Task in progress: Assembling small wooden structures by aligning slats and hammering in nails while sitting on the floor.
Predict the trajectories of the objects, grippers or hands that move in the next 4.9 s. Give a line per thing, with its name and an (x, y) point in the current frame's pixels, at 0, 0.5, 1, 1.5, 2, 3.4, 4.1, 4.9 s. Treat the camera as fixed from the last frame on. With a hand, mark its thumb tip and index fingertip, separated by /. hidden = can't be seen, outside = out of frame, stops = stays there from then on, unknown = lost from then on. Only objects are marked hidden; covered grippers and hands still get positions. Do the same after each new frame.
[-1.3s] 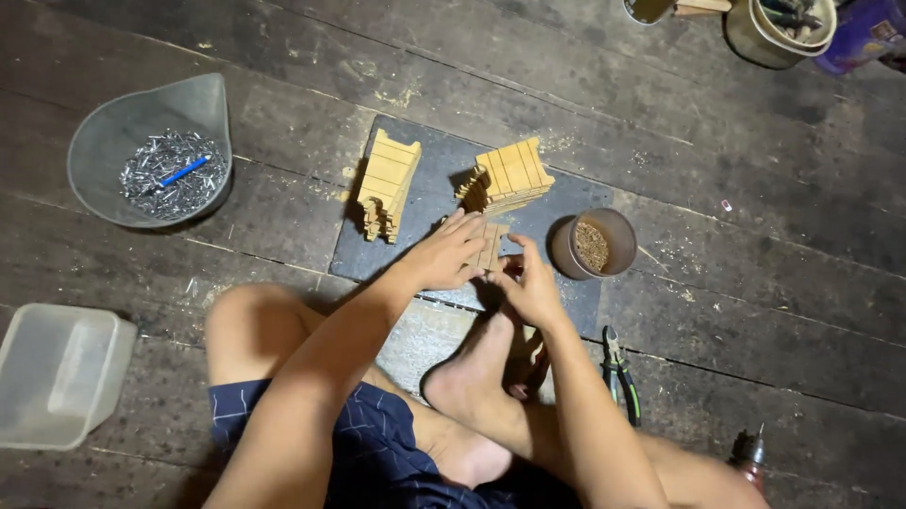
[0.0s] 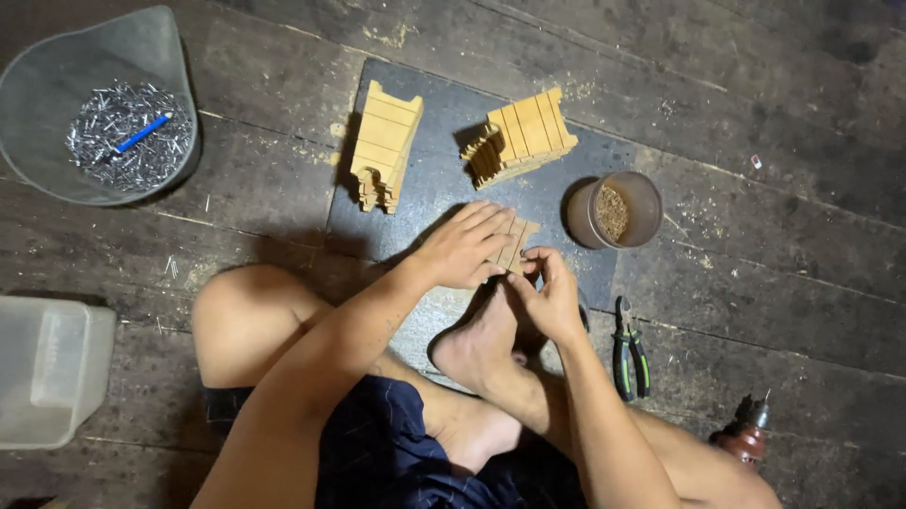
left hand: (508, 273)/(514, 241) (510, 275)/(510, 243) (515, 272)/(513, 238) (514, 274)/(506, 243) (511, 275)/(495, 247) (506, 277)/(508, 234) (511, 279)/(500, 236) (509, 279)/(494, 240)
right hand: (513, 282)/(530, 253) (517, 278)/(545, 252) (515, 275)/(527, 283) (589, 237)/(600, 231) (613, 214)/(609, 217) (635, 211)/(645, 212) (508, 264)/(514, 260) (526, 306)/(559, 312)

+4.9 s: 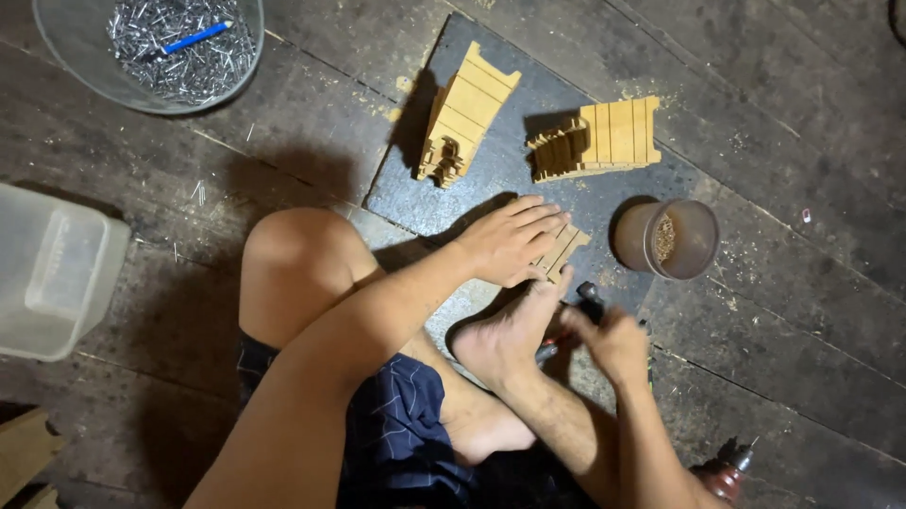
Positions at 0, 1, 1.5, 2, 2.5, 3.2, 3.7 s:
small slatted wooden structure: (559, 250) (562, 247) (563, 252) (562, 247) (558, 256) (564, 252) (577, 280)
claw hammer with red and black handle: (575, 320) (591, 305) (598, 312) (621, 313) (594, 309) (591, 324) (619, 352)
left hand: (551, 284)/(547, 242) (533, 271)/(566, 227) (526, 268)/(563, 228) (536, 283)/(565, 236) (539, 279)/(563, 235) (562, 272)/(575, 234) (556, 321)/(577, 237)
right hand: (556, 313)/(585, 326) (583, 333)/(596, 310) (584, 337)/(604, 309) (598, 354)/(624, 316) (578, 345)/(599, 310) (588, 352)/(597, 320) (598, 369)/(640, 340)

